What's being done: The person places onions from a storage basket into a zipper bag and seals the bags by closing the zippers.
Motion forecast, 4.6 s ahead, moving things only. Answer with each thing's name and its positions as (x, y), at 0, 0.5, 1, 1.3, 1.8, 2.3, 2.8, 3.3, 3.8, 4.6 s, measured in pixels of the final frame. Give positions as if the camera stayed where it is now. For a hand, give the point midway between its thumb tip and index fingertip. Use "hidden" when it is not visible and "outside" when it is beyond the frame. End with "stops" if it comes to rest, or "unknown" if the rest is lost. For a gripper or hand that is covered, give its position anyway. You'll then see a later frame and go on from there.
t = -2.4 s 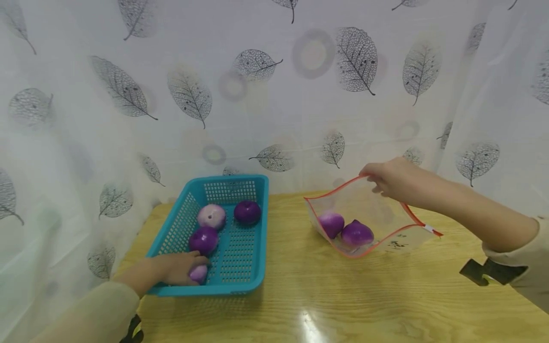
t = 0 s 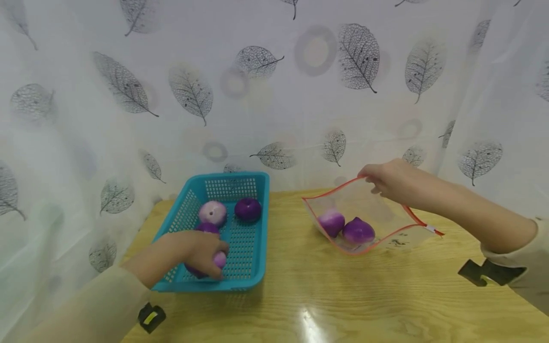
light purple onion: (211, 261) (223, 255) (237, 254) (246, 253) (265, 247) (284, 237) (313, 223) (340, 221) (335, 230) (335, 230)
left hand: (221, 270) (231, 264) (251, 261) (262, 260) (280, 258) (300, 249) (330, 235) (358, 226) (358, 224) (333, 220)

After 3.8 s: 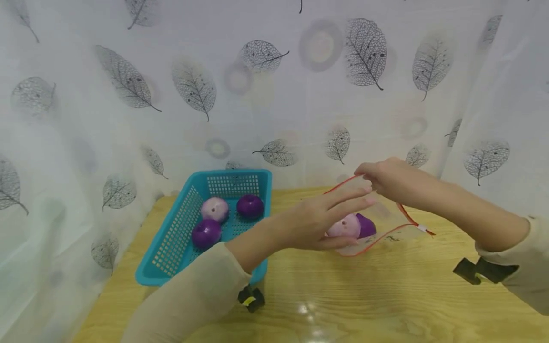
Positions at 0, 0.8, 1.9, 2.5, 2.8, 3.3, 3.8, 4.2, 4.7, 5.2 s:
left hand: (364, 223) (339, 219) (299, 213) (284, 212) (275, 213) (260, 214) (251, 219) (243, 222) (228, 225) (222, 218)

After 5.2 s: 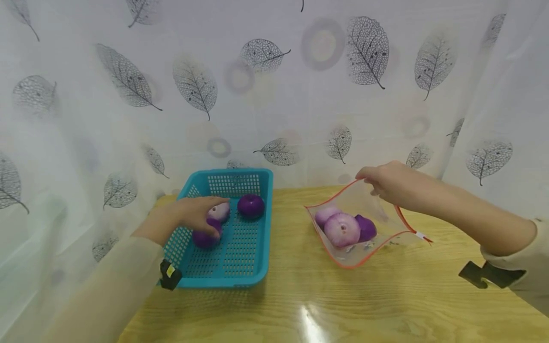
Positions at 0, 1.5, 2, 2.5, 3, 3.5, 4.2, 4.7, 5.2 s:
purple onion: (207, 233) (209, 232) (212, 232) (214, 231) (206, 231) (204, 230) (213, 229) (222, 226) (232, 225)
left hand: (223, 217) (211, 225) (217, 229) (224, 230) (217, 233) (216, 230) (224, 236) (232, 236) (241, 238)

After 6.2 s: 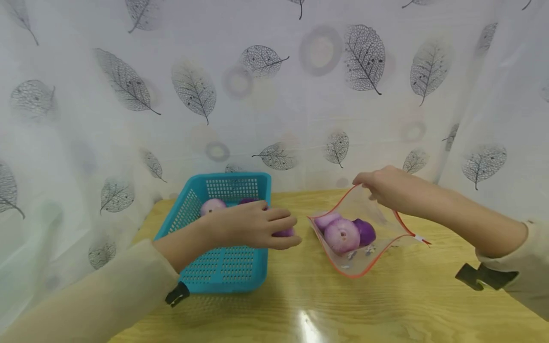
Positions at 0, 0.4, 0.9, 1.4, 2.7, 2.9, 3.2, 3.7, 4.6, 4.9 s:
purple onion: (277, 229) (301, 231) (329, 237) (346, 227) (340, 241) stops
left hand: (290, 237) (314, 241) (338, 250) (359, 229) (346, 211) (336, 209) (320, 208) (300, 199) (275, 184) (267, 181)

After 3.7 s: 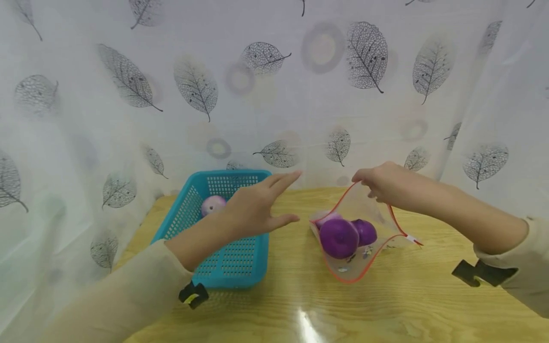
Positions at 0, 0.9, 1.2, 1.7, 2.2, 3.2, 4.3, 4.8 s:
left hand: (301, 196) (276, 182) (268, 178) (260, 173) (255, 173) (242, 179) (252, 206) (253, 210)

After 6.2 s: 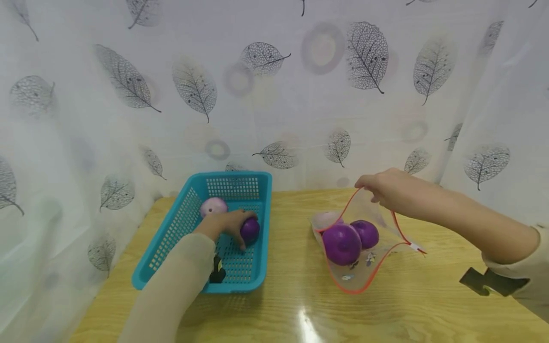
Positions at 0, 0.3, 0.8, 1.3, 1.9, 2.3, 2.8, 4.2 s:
dark purple onion: (248, 229) (249, 230) (245, 225) (237, 220) (237, 220) (237, 217) (247, 212) (329, 198)
left hand: (252, 233) (252, 234) (248, 231) (241, 227) (241, 226) (241, 223) (253, 217) (338, 211)
right hand: (363, 195) (363, 195) (367, 196) (370, 191) (368, 180) stops

